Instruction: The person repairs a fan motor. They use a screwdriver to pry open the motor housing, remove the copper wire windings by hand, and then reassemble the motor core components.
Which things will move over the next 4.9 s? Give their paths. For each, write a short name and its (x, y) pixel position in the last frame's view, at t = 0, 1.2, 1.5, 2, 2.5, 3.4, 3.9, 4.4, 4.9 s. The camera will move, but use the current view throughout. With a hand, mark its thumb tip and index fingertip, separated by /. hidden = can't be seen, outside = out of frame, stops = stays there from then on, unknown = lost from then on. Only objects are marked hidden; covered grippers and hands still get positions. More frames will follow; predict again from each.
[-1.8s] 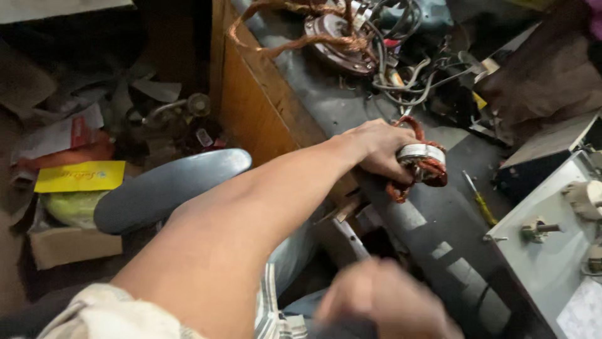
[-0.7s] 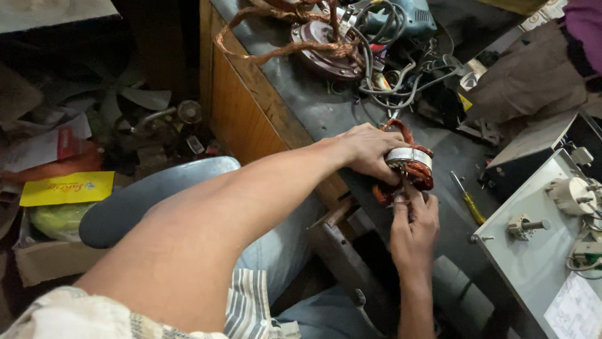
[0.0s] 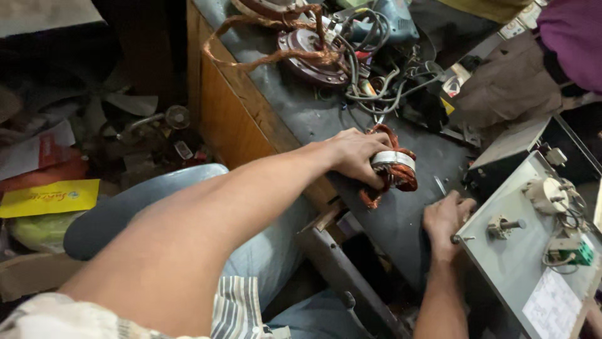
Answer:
yellow-handled screwdriver: (444, 191) (407, 212) (402, 208) (400, 209) (398, 203) (400, 195) (408, 211) (398, 209) (411, 220)
right hand: (439, 207)/(452, 201) (409, 206)/(409, 200) (409, 204)/(404, 202) (409, 204)/(401, 200) (402, 205)/(403, 199) (403, 188)/(398, 188) (400, 204)/(409, 194) (392, 199)/(398, 192) (405, 216)/(413, 206)

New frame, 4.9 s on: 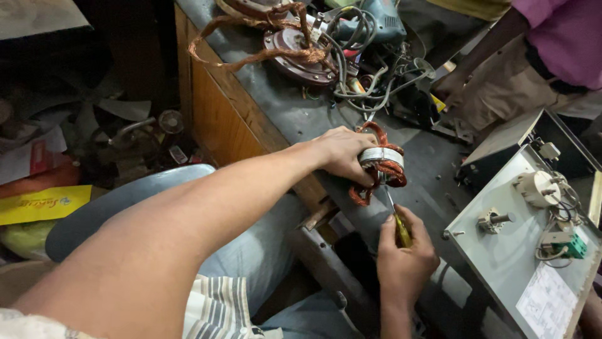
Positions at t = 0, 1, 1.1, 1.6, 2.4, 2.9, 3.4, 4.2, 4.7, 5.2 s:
yellow-handled screwdriver: (398, 221) (391, 219) (391, 219) (389, 216) (386, 218) (390, 223) (382, 215) (387, 222) (383, 210) (385, 211)
left hand: (369, 188)/(378, 162) (366, 188)/(375, 163) (366, 188)/(374, 162) (368, 187)/(371, 162) (369, 188)/(382, 157) (365, 188)/(383, 146) (366, 190)/(384, 156) stops
right hand: (393, 217)/(401, 207) (386, 212)/(394, 203) (387, 214)/(394, 204) (383, 213)/(390, 204) (384, 205)/(387, 198) (386, 210)/(392, 203) (374, 202)/(382, 191) (384, 213)/(387, 204) (390, 208)/(389, 201) (380, 200)/(386, 188)

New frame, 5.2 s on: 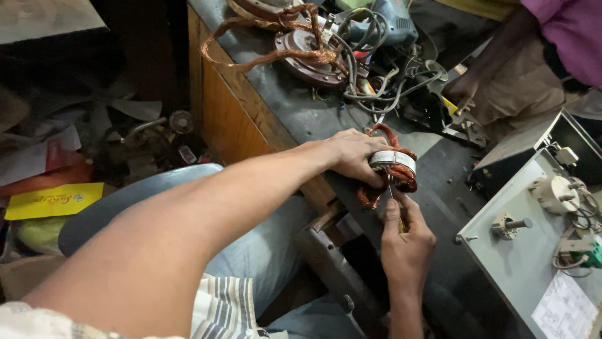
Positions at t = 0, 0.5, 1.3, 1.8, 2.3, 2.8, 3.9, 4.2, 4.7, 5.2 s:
yellow-handled screwdriver: (397, 212) (403, 222) (416, 232) (418, 212) (408, 207) (398, 214) (400, 213) (402, 203) (407, 222) (398, 204)
right hand: (392, 200)/(398, 188) (399, 209)/(405, 199) (415, 227)/(418, 214) (408, 216)/(420, 196) (403, 207)/(419, 199) (392, 207)/(405, 204) (395, 202)/(407, 201) (398, 187)/(409, 188) (402, 212)/(414, 211) (397, 202)/(407, 192)

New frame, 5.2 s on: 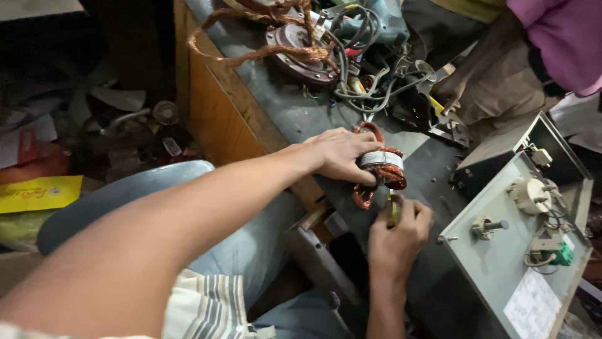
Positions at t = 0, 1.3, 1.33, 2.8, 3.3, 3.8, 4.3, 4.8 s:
motor stator core with copper windings: (381, 162) (383, 165) (383, 165) (392, 170) stops
left hand: (369, 189)/(384, 148) (374, 186)/(384, 154) (373, 186)/(383, 154) (372, 184)/(382, 156) (370, 188)/(379, 162) (376, 208)/(375, 161) (372, 184)/(375, 159) (374, 183)/(371, 160)
right hand: (391, 203)/(402, 194) (372, 194)/(385, 191) (374, 193)/(385, 190) (395, 205)/(388, 198) (387, 207)/(388, 203) (395, 206)/(391, 197) (368, 206)/(384, 202) (380, 208)/(388, 214)

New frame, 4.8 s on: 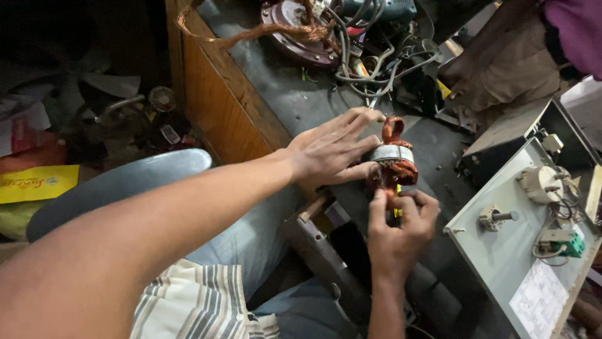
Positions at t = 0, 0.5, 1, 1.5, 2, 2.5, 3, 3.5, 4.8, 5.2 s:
motor stator core with copper windings: (392, 155) (390, 152) (388, 156) (387, 158) (388, 156) (385, 151) (386, 146) (383, 145) (379, 157) (395, 150)
copper wire coil: hidden hidden (399, 195) (386, 186) (386, 183) (381, 183) (387, 177) (386, 180) (378, 183) (380, 179)
left hand: (375, 169)/(372, 144) (374, 172)/(376, 138) (370, 173)/(367, 143) (369, 175)/(365, 147) (372, 170)/(378, 137) (370, 165)/(374, 136) (370, 164)/(365, 138) (367, 160)/(362, 133) (403, 92)/(396, 127) (420, 162)/(414, 150)
right hand: (381, 195)/(390, 201) (389, 190)/(404, 189) (386, 189)/(402, 182) (387, 184)/(380, 186) (390, 191)/(395, 186) (375, 183)/(382, 178) (378, 166)/(388, 165) (377, 170)/(384, 171) (390, 178)/(389, 167) (388, 176)/(391, 162)

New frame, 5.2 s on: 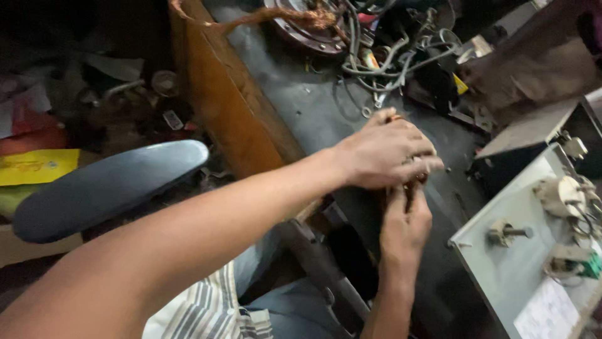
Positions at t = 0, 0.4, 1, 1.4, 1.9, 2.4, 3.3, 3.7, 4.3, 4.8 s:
motor stator core with copper windings: (406, 155) (399, 153) (396, 155) (399, 164) (402, 166) (398, 165) (399, 163) (397, 154) stops
copper wire coil: (388, 186) (390, 182) (385, 187) (382, 194) (394, 198) (393, 188) (382, 191) (379, 170) (399, 191) (420, 279)
left hand: (434, 170)/(428, 156) (413, 129)/(407, 142) (411, 136)/(415, 144) (414, 148)/(419, 151) (414, 150)/(422, 150) (415, 150)/(419, 154) (417, 141)/(424, 143) (411, 126)/(411, 147) (414, 130)/(415, 142) (416, 125)/(411, 140)
right hand: (398, 183)/(401, 167) (393, 183)/(400, 171) (381, 188)/(399, 178) (393, 184)/(395, 174) (404, 207)/(404, 196) (372, 185)/(393, 179) (387, 199)/(393, 193) (377, 174)/(379, 174) (395, 208)/(400, 202) (381, 256)/(403, 246)

